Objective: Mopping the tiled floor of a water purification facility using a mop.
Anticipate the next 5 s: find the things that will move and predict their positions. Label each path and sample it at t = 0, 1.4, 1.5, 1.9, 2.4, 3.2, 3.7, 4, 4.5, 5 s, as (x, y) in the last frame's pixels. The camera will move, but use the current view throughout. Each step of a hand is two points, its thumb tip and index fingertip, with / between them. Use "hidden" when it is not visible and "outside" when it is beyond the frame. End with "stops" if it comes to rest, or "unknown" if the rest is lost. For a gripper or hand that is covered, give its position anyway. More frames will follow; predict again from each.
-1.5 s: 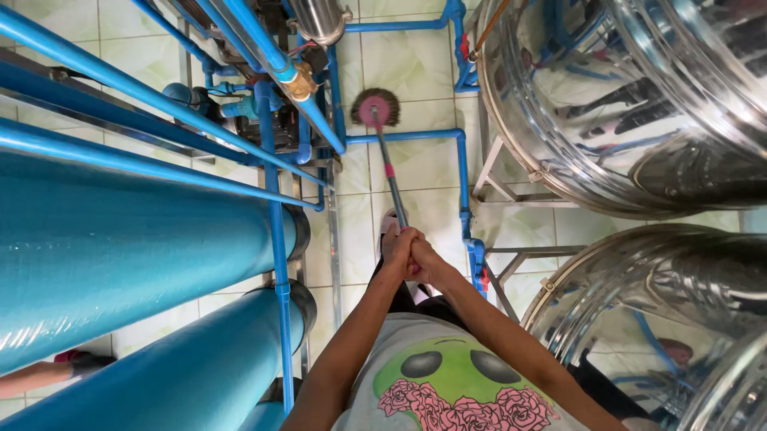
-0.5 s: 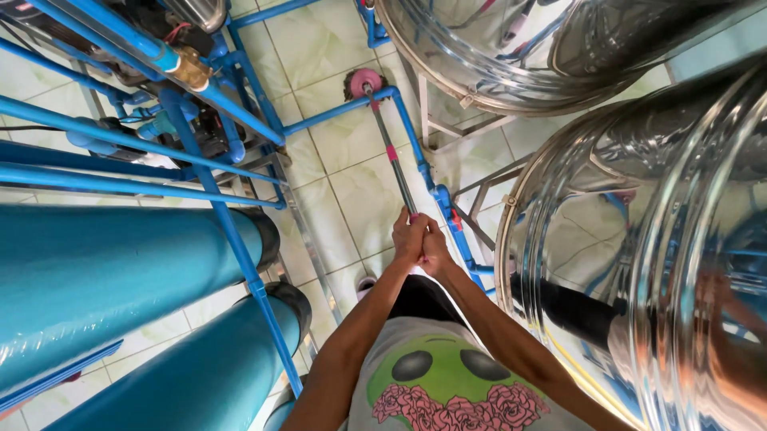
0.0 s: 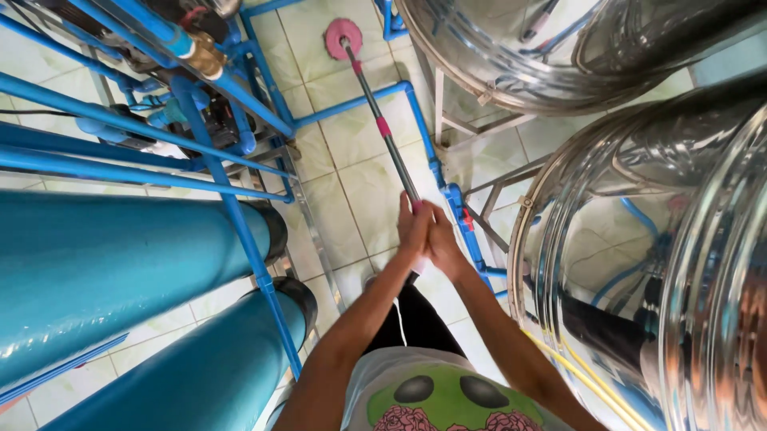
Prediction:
pink spin mop with metal handle: (383, 127) (437, 253) (442, 273) (431, 235) (376, 195) (382, 274) (352, 253) (330, 196) (355, 255) (335, 224)
left hand: (427, 205)/(405, 191) (467, 316)/(452, 296) (477, 340)/(459, 315) (466, 296)/(447, 277) (402, 260)/(394, 245) (437, 310)/(438, 319) (397, 292)/(389, 310) (376, 228)/(373, 242) (396, 288)/(375, 272) (375, 258)/(370, 264)
right hand: (425, 212)/(421, 201) (467, 322)/(466, 338) (479, 346)/(477, 361) (463, 302)/(466, 321) (390, 286)/(391, 276) (439, 353)/(433, 338) (388, 315)/(388, 310) (368, 246)/(369, 242) (390, 312)/(393, 301) (366, 278)/(369, 274)

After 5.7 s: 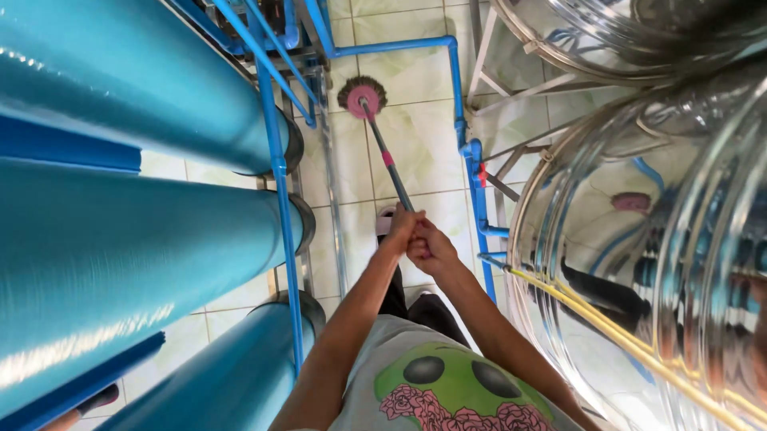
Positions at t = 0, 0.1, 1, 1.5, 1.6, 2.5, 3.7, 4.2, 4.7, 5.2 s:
pink spin mop with metal handle: (387, 158) (395, 181) (372, 102) (386, 198) (393, 229) (385, 235) (420, 292) (412, 238) (397, 157) (440, 292)
left hand: (423, 210)/(410, 207) (435, 233)/(423, 230) (405, 155)/(388, 149) (431, 256)/(417, 249) (443, 284)/(430, 279) (436, 302)/(411, 288) (448, 350)/(425, 317) (432, 292)/(412, 267) (416, 205)/(397, 185) (454, 361)/(438, 324)
right hand: (415, 228)/(421, 221) (429, 251)/(434, 244) (392, 162)/(397, 159) (422, 278)/(430, 274) (441, 310)/(448, 306) (432, 318)/(433, 320) (452, 377)/(450, 374) (431, 314)/(432, 310) (412, 219)/(412, 216) (453, 388)/(454, 375)

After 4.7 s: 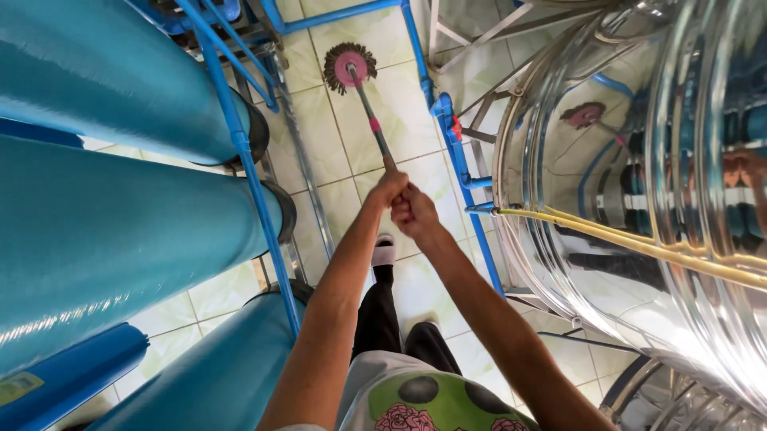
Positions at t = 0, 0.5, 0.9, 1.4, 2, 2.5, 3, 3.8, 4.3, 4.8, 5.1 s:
pink spin mop with metal handle: (375, 126) (445, 257) (452, 251) (422, 95) (422, 164) (449, 292) (429, 222) (423, 335) (381, 243) (393, 262) (441, 327)
left hand: (403, 176)/(381, 158) (470, 327)/(447, 292) (477, 314)/(451, 282) (432, 152)/(430, 157) (447, 223)/(440, 216) (482, 333)/(484, 339) (434, 290)/(440, 245) (478, 374)/(474, 355) (426, 281)/(424, 261) (444, 314)/(437, 296) (513, 372)/(506, 350)
right hand: (402, 187)/(402, 184) (475, 353)/(474, 339) (481, 337)/(480, 328) (434, 149)/(440, 154) (452, 238)/(451, 232) (497, 371)/(499, 364) (456, 285)/(456, 276) (496, 394)/(487, 373) (445, 301)/(443, 285) (460, 335)/(452, 323) (539, 398)/(527, 375)

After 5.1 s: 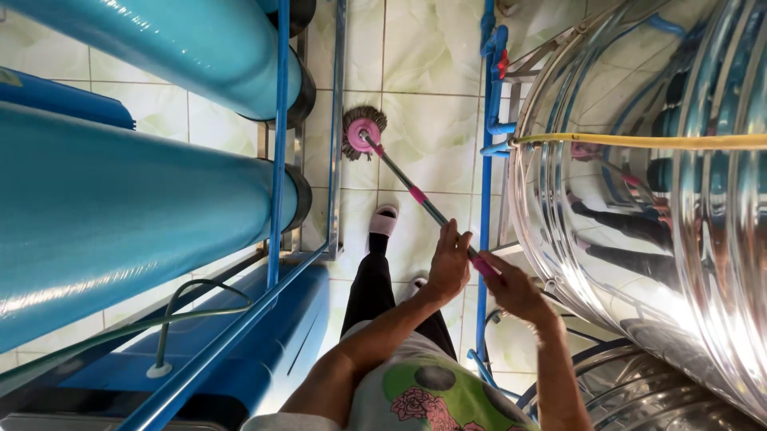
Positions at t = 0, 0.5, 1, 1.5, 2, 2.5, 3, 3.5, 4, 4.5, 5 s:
pink spin mop with metal handle: (417, 194) (389, 150) (415, 188) (429, 248) (439, 132) (434, 262) (465, 210) (431, 288) (450, 269) (423, 341) (401, 336)
left hand: (467, 259)/(469, 235) (419, 210)/(427, 200) (459, 253)/(461, 240) (441, 309)/(447, 295) (430, 184)/(432, 195) (409, 330)/(411, 330) (440, 264)/(445, 276) (391, 362)/(396, 358) (406, 318)/(411, 312) (372, 408)/(377, 390) (346, 404)/(353, 392)
right hand: (483, 273)/(479, 254) (431, 234)/(430, 218) (462, 276)/(457, 254) (429, 342)/(433, 320) (442, 195)/(443, 190) (437, 325)/(429, 327) (439, 248)/(443, 245) (386, 343)/(379, 355) (413, 296)/(407, 313) (378, 374)/(371, 385) (354, 374)/(343, 389)

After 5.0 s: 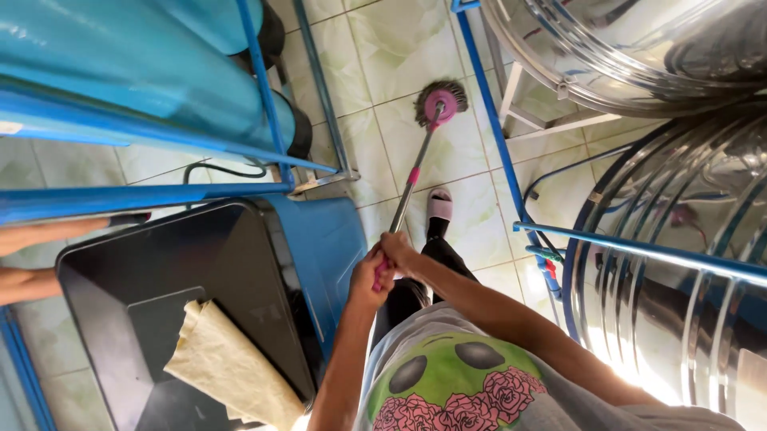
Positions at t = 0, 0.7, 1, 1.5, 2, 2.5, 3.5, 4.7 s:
pink spin mop with metal handle: (413, 176) (388, 110) (392, 118) (368, 67) outside outside outside outside
left hand: (380, 251)/(384, 240) (397, 175)/(396, 165) (409, 183)/(411, 170) (390, 128)/(388, 117) (330, 36)/(330, 30) outside outside outside
right hand: (384, 235)/(377, 251) (392, 165)/(392, 182) (402, 174)/(408, 189) (381, 124)/(388, 137) (331, 44)/(339, 49) outside outside outside

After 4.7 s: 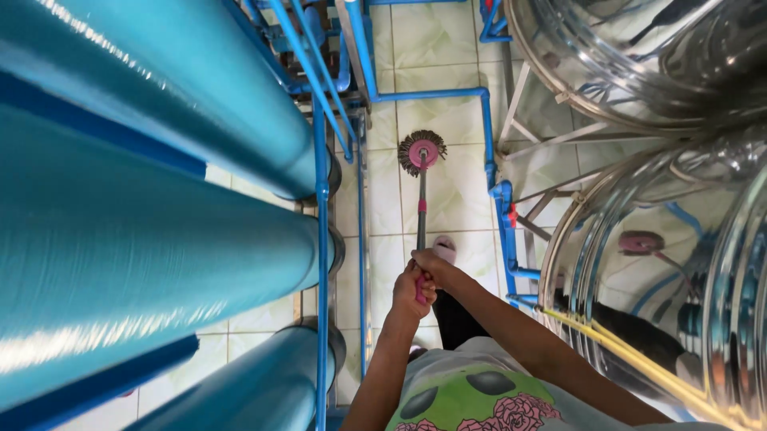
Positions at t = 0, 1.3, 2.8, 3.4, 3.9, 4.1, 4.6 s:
pink spin mop with metal handle: (422, 206) (419, 100) (445, 44) (456, 51) (458, 64) (461, 62) (448, 43)
left hand: (417, 267)/(419, 257) (393, 186)/(384, 166) (422, 90)/(424, 90) (432, 94)/(434, 92) (428, 102)/(432, 98) (428, 99)/(433, 99) (412, 97)/(417, 89)
right hand: (412, 252)/(415, 266) (391, 161)/(392, 163) (427, 94)/(423, 105) (439, 99)/(429, 107) (433, 113)/(420, 121) (433, 110)/(422, 119) (408, 86)/(405, 95)

